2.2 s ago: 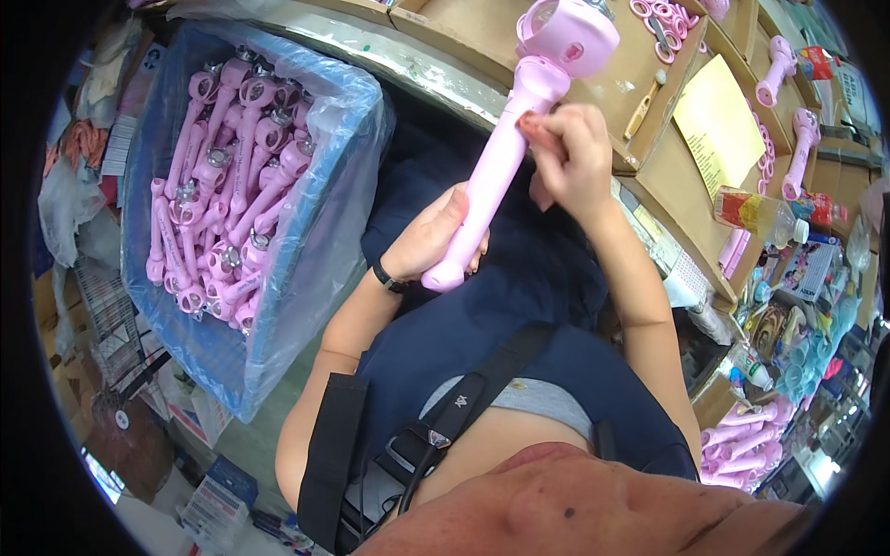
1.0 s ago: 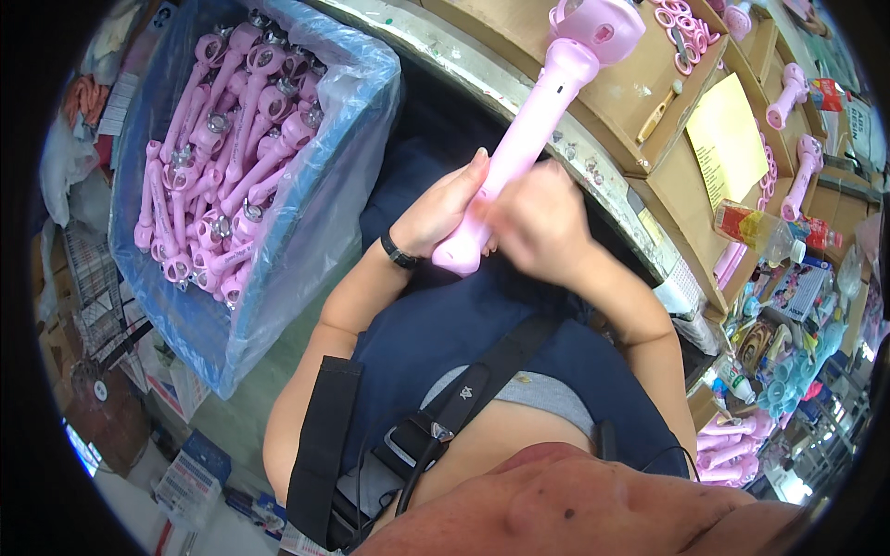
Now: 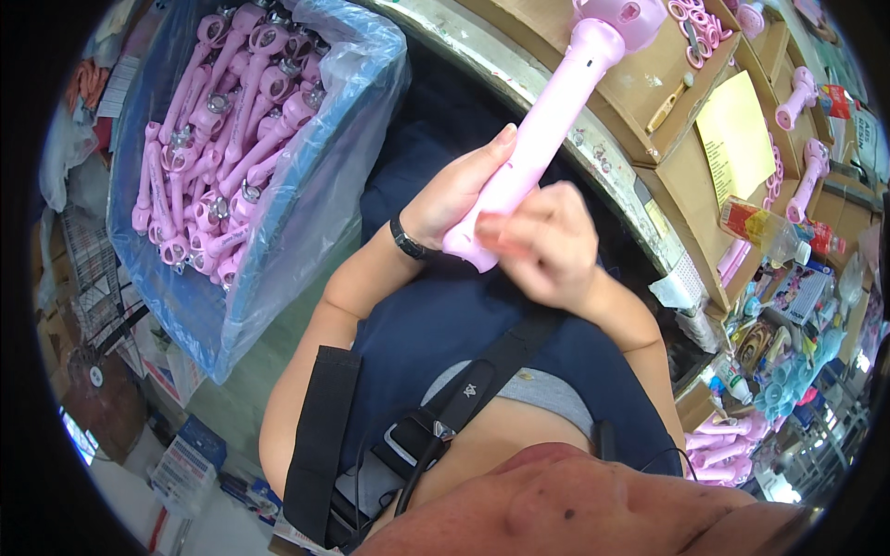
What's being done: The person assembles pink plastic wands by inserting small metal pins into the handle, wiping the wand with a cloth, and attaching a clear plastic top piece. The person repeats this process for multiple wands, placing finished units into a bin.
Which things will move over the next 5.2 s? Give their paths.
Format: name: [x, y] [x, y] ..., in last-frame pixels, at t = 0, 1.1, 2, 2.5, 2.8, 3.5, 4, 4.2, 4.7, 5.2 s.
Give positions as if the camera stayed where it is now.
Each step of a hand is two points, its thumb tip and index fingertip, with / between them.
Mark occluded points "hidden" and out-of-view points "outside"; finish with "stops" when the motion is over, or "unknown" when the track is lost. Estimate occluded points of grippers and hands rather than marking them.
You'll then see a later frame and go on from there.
pink plastic wand: [545, 125] [549, 123] [568, 87] [545, 88] [552, 98] [526, 80] [498, 62] [512, 68] [509, 70] [500, 69]
salmon-colored cloth: [496, 232] [522, 228] [519, 233] [513, 235] [585, 245] [581, 265] [559, 198] [488, 204] [496, 259] [565, 179]
left hand: [499, 124]/[539, 163] [502, 121]/[543, 163] [532, 83]/[583, 121] [518, 76]/[569, 122] [517, 85]/[564, 121] [489, 65]/[546, 104] [450, 66]/[505, 83] [459, 78]/[505, 105] [459, 92]/[501, 105] [442, 96]/[506, 117]
right hand: [499, 240]/[496, 228] [506, 235]/[510, 212] [509, 233]/[499, 217] [488, 237]/[493, 245] [604, 210]/[604, 197] [664, 209]/[601, 210] [582, 185]/[590, 157] [482, 211]/[498, 184] [487, 256]/[485, 247] [563, 167]/[564, 146]

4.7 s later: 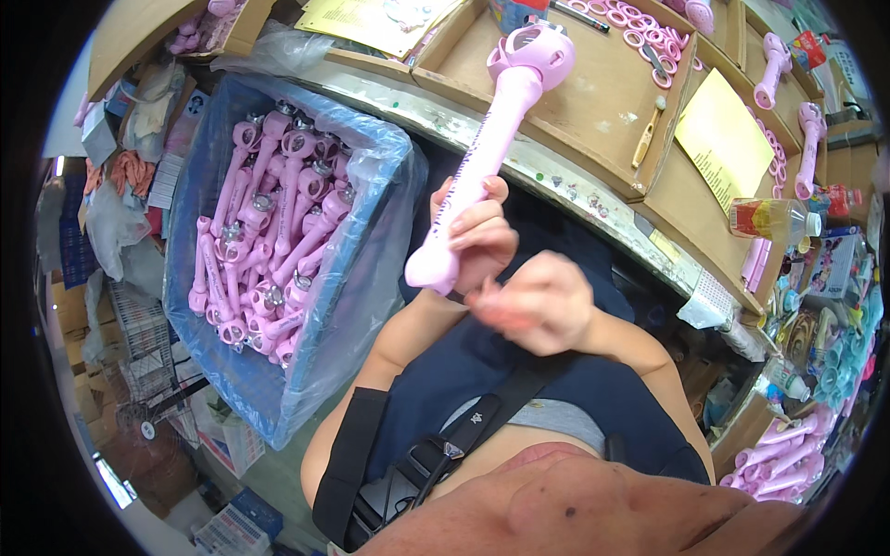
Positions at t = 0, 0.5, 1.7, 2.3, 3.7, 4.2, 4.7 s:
pink plastic wand: [487, 153] [483, 153] [505, 166] [505, 180] [502, 171] [540, 172] [529, 177]
salmon-colored cloth: [501, 310] [555, 235] [572, 204] [534, 186] [536, 185] [591, 203] [541, 190]
left hand: [454, 180]/[486, 184] [444, 185]/[496, 192] [511, 232]/[513, 208] [518, 229]/[519, 209] [465, 214]/[525, 212] [522, 246]/[534, 221] [482, 205]/[532, 227]
right hand: [495, 310]/[487, 301] [551, 224]/[546, 205] [573, 186]/[564, 168] [524, 189]/[516, 169] [530, 143]/[511, 131] [591, 185]/[587, 166] [538, 201]/[524, 186]

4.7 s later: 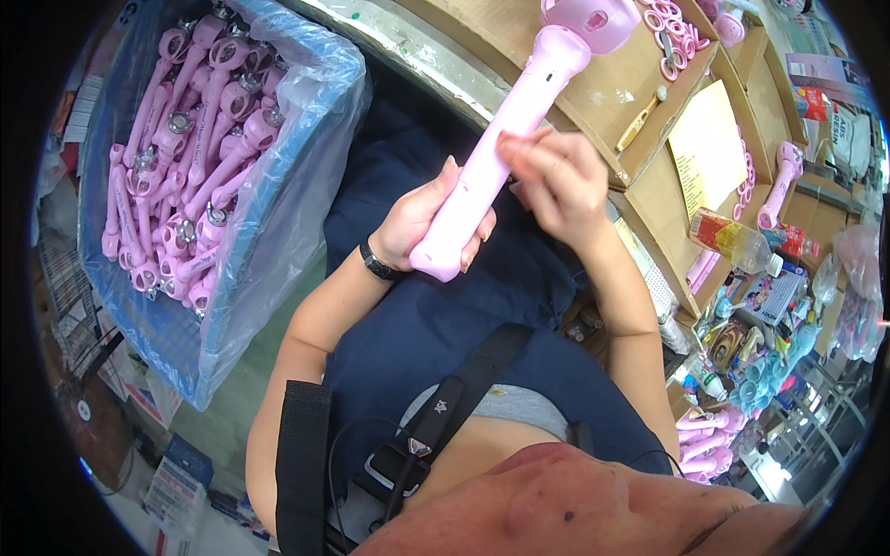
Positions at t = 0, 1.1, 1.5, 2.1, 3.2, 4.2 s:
salmon-colored cloth: [516, 153] [615, 138] [616, 111] stops
small trimming knife: [636, 232] [636, 232] [636, 232] [636, 232] [532, 220] [503, 268]
left hand: [441, 156]/[498, 193] [441, 149]/[511, 184] [442, 151]/[514, 185] [441, 149]/[517, 180] [457, 157]/[515, 191] [460, 159]/[520, 180]
right hand: [513, 167]/[505, 149] [687, 85]/[709, 74] [520, 201]/[532, 204] [560, 251]/[564, 238] [517, 214]/[532, 210] [495, 265]/[511, 261]

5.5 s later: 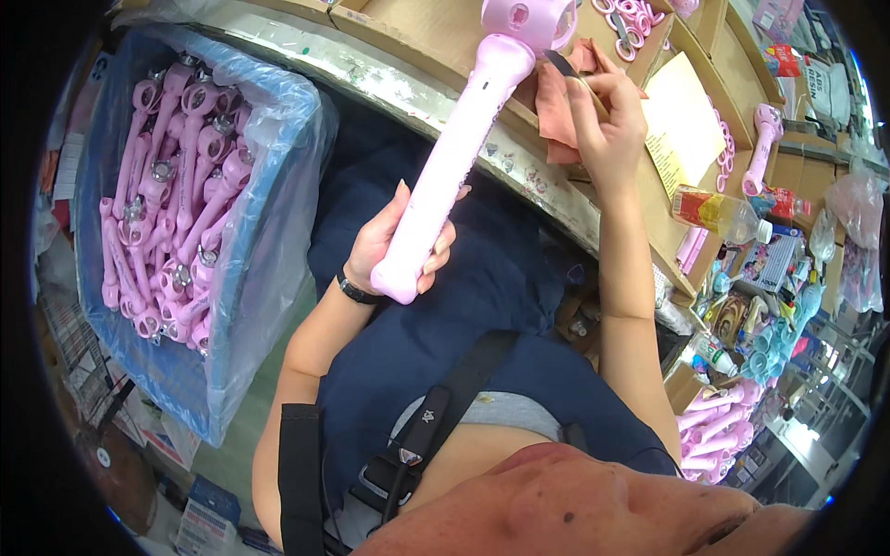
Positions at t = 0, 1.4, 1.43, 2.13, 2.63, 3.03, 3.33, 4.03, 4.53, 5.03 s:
pink plastic wand: [458, 146] [455, 145] [455, 146] [483, 147] [536, 160] [534, 160] [528, 155] [528, 159] [525, 157] [516, 159]
small trimming knife: [573, 76] [538, 62] [539, 61] [573, 252] [563, 277] [549, 301] [567, 270] [557, 309] [521, 319] [538, 319]
left hand: [399, 178]/[468, 188] [391, 181]/[464, 193] [391, 181]/[464, 193] [443, 151]/[500, 165] [519, 202]/[554, 203] [525, 207]/[553, 211] [520, 205]/[544, 194] [525, 214]/[537, 188] [517, 218]/[537, 189] [508, 225]/[525, 198]
right hand: [570, 88]/[582, 91] [548, 66]/[564, 66] [549, 66]/[565, 66] [570, 259]/[587, 252] [551, 279]/[577, 280] [532, 296]/[562, 296] [540, 289]/[576, 286] [537, 303]/[573, 301] [520, 318]/[548, 314] [521, 317]/[550, 315]

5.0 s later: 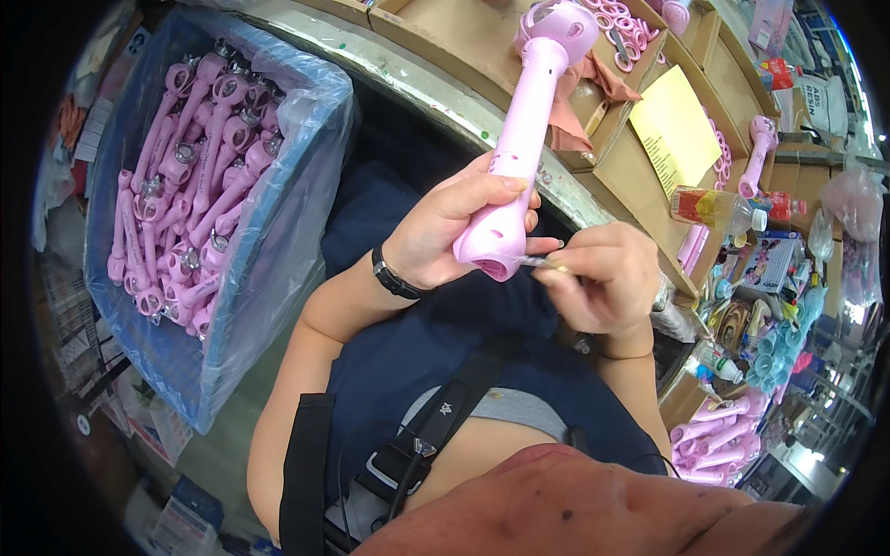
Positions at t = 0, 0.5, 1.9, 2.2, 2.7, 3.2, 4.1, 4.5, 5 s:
pink plastic wand: [524, 129] [523, 131] [506, 120] [507, 117] [505, 121] [480, 126] [506, 121] [472, 113] [474, 122]
small trimming knife: [545, 264] [530, 250] [531, 194] [528, 194] [550, 100] [439, 288] [558, 156] [518, 198] [596, 184]
left hand: [518, 182]/[532, 167] [513, 179]/[529, 164] [486, 140]/[521, 151] [487, 142]/[518, 154] [480, 152]/[516, 152] [422, 152]/[479, 175] [465, 161]/[505, 161] [422, 151]/[495, 140] [433, 179]/[484, 174]
right hand: [529, 268]/[556, 259] [526, 254]/[554, 245] [516, 200]/[550, 182] [519, 197]/[559, 182] [565, 115]/[570, 125] [456, 293]/[447, 282] [558, 173]/[551, 168] [522, 214]/[522, 206] [589, 195]/[595, 192]

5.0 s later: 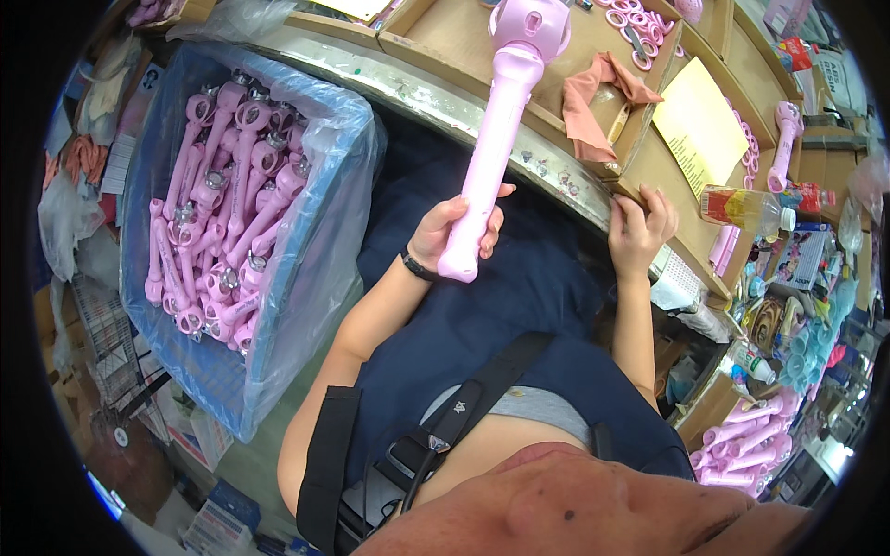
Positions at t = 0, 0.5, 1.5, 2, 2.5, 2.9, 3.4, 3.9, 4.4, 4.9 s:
pink plastic wand: [496, 139] [499, 137] [501, 151] [511, 137] [489, 138] [491, 159] [500, 146] [489, 158] [474, 165] [438, 173]
small trimming knife: [623, 192] [616, 213] stops
left hand: [459, 199]/[511, 189] [470, 206]/[509, 194] [451, 182]/[507, 196] [489, 199]/[504, 195] [453, 79]/[454, 47] [442, 87]/[426, 76] [394, 78]/[396, 59] [447, 86]/[410, 57] [378, 115]/[440, 67] [348, 130]/[409, 93]
right hand: [617, 202]/[622, 199] [525, 208]/[530, 189] [578, 214]/[571, 205] [493, 192]/[518, 142] [500, 224]/[512, 162] [502, 243]/[512, 176] [496, 223]/[509, 185] [495, 230]/[520, 180] [480, 245]/[481, 202] [774, 233]/[782, 232]

